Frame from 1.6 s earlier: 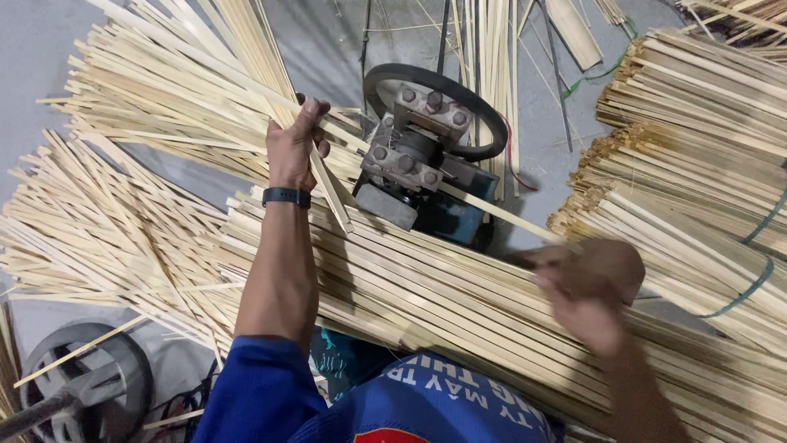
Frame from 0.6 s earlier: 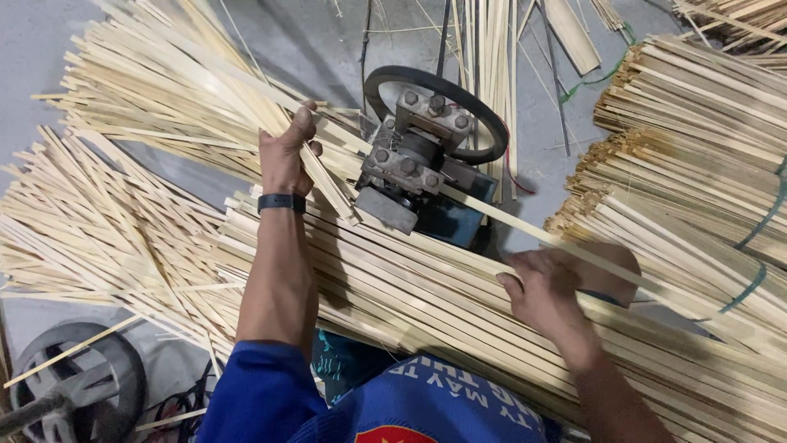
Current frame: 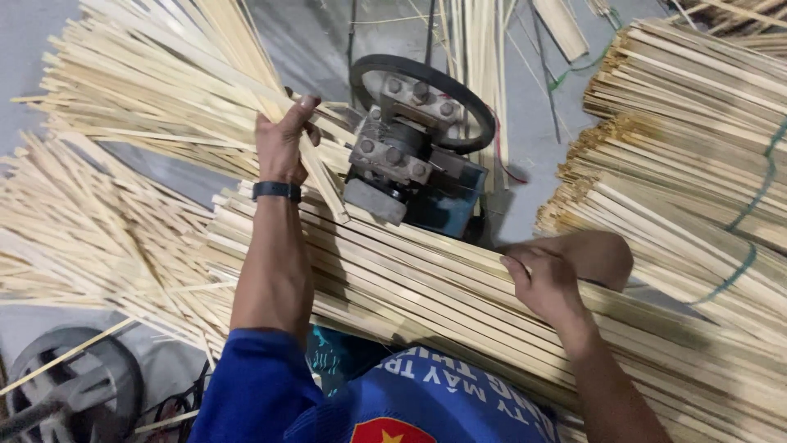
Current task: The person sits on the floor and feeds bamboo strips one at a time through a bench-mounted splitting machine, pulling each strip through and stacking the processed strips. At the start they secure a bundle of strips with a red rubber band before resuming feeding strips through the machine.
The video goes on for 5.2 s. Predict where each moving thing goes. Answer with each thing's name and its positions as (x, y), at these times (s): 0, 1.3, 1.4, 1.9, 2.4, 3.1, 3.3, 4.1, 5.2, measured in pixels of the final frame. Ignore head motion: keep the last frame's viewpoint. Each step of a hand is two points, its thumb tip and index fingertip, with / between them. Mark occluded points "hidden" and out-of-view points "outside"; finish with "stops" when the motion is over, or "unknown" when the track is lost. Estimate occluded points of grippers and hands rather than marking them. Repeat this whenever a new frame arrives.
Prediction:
bundle of split bamboo strips: hidden hidden hidden hidden (305, 108) (244, 113) (261, 110) (253, 113) (269, 134)
long bamboo strip: hidden (576, 256) (577, 250) (511, 216) hidden hidden hidden hidden hidden
long bamboo strip: hidden hidden hidden hidden hidden (549, 233) (495, 201) (214, 80) hidden
long bamboo strip: hidden hidden hidden hidden hidden hidden hidden (534, 269) (466, 191)
left hand: (308, 97)/(292, 97) (193, 233)/(191, 241) (206, 232)/(201, 236) (280, 132)/(238, 130) (273, 73)/(283, 70) (254, 91)/(267, 103) (260, 84)/(274, 98) (235, 81)/(260, 80) (257, 79)/(282, 86)
right hand: (509, 260)/(511, 253) (688, 296)/(691, 294) (659, 287)/(660, 289) (491, 253)/(488, 245) (540, 284)/(546, 280) (547, 252)/(554, 232) (496, 255)/(495, 246) (605, 291)/(601, 277) (498, 265)/(499, 255)

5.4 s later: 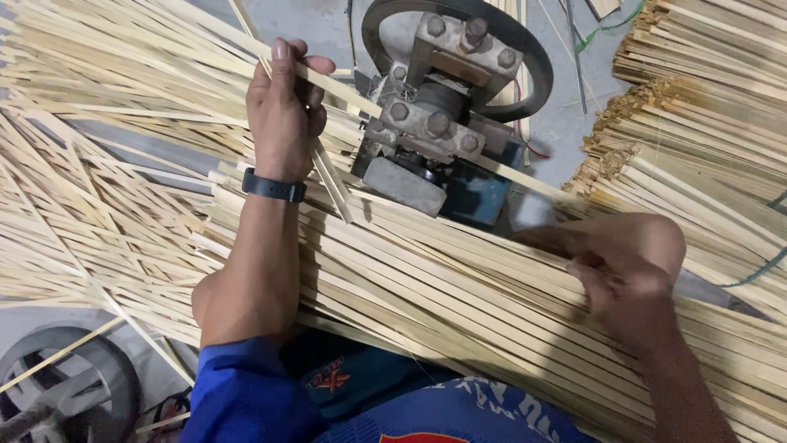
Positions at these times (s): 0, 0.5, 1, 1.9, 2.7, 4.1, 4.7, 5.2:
bundle of split bamboo strips: (289, 108) (218, 78) (269, 101) (236, 82) (283, 97) (289, 101) (242, 93) (272, 99)
long bamboo strip: (369, 108) (152, 39) hidden hidden hidden hidden hidden hidden
long bamboo strip: hidden (628, 235) (527, 179) hidden hidden hidden hidden hidden
long bamboo strip: hidden hidden hidden hidden hidden hidden (610, 228) (504, 167)
left hand: (277, 42)/(304, 49) (160, 42)/(205, 50) (261, 37)/(278, 55) (195, 29)/(232, 46) (276, 32)/(297, 42) (297, 48)/(309, 61) (225, 38)/(252, 53) (276, 43)/(299, 66)
right hand: (574, 269)/(579, 252) (723, 276)/(718, 280) (525, 255)/(532, 239) (646, 248)/(655, 239) (561, 286)/(572, 281) (567, 273)/(573, 263) (690, 258)/(686, 261) (543, 272)/(549, 262)

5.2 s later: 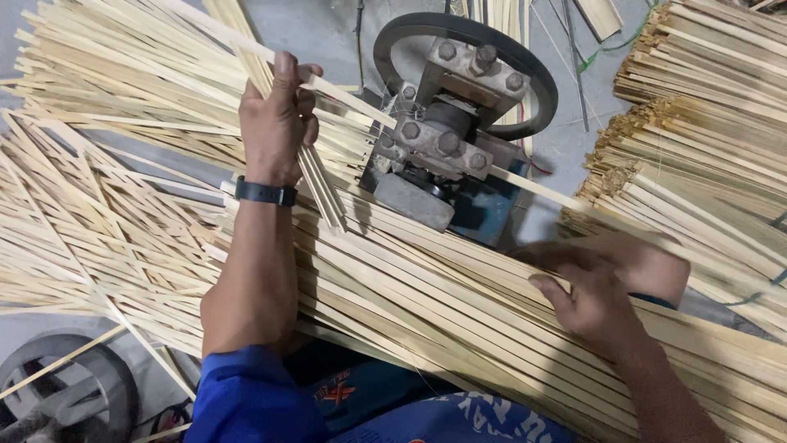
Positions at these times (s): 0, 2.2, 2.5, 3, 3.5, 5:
bundle of split bamboo strips: (277, 108) (265, 107) (290, 109) (293, 124) (238, 100) (261, 105)
long bamboo strip: hidden (636, 246) (588, 221) (378, 125) (233, 60) hidden
left hand: (281, 54)/(303, 77) (278, 59)/(286, 69) (312, 71)/(310, 72) (299, 58)/(310, 67) (209, 40)/(244, 43) (270, 57)/(281, 58)
right hand: (542, 279)/(548, 270) (755, 321)/(734, 340) (662, 275)/(677, 251) (587, 298)/(589, 288) (736, 307)/(730, 306) (714, 277)/(709, 290)

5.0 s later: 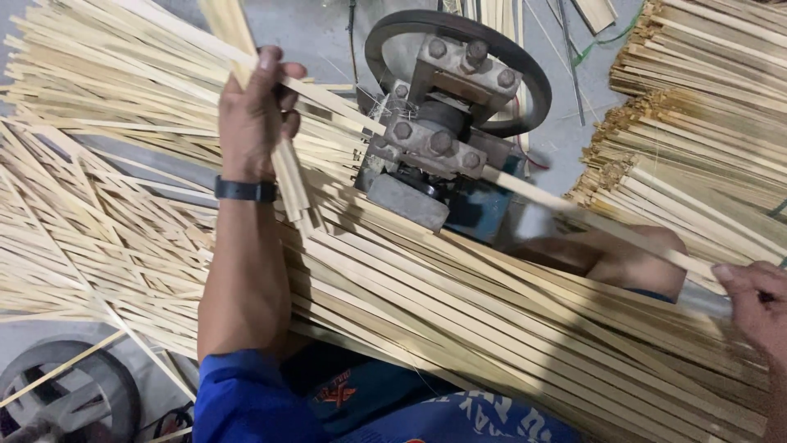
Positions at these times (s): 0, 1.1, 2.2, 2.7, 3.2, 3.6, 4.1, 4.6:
bundle of split bamboo strips: (261, 105) (287, 109) (285, 108) (282, 103) (244, 92) (272, 99) (260, 95) (208, 89)
long bamboo strip: hidden hidden hidden (609, 247) (575, 211) (485, 172) (185, 41) hidden
long bamboo strip: hidden hidden hidden hidden hidden hidden (619, 273) (588, 214)
left hand: (269, 56)/(280, 57) (294, 54)/(302, 63) (288, 50)/(293, 59) (288, 50)/(294, 64) (252, 56)/(257, 75) (292, 57)/(289, 58) (262, 52)/(273, 63) (194, 52)/(216, 85)
right hand: (718, 273)/(713, 286) (665, 303)/(663, 295) (531, 278)/(541, 268) (683, 287)/(677, 277) (567, 238)/(570, 223) (562, 275)/(559, 267) (713, 293)/(715, 298) (634, 263)/(649, 231)

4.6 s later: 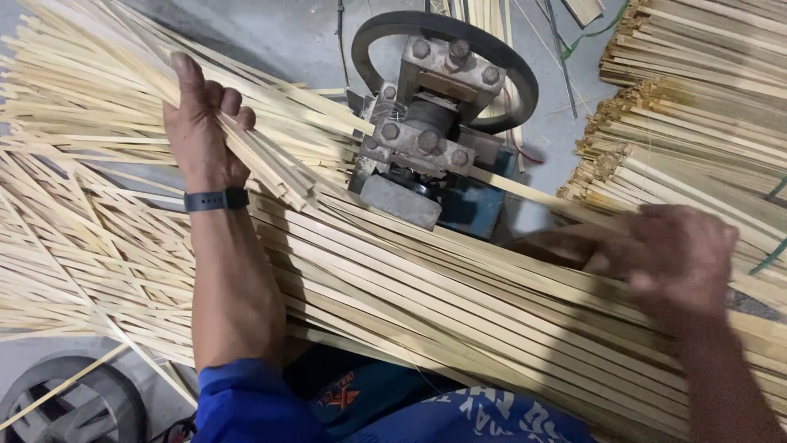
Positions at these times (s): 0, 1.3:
bundle of split bamboo strips: (197, 101) (228, 108)
left hand: (181, 65)/(204, 97) (232, 67)/(233, 76)
right hand: (625, 260)/(638, 228) (675, 283)/(681, 257)

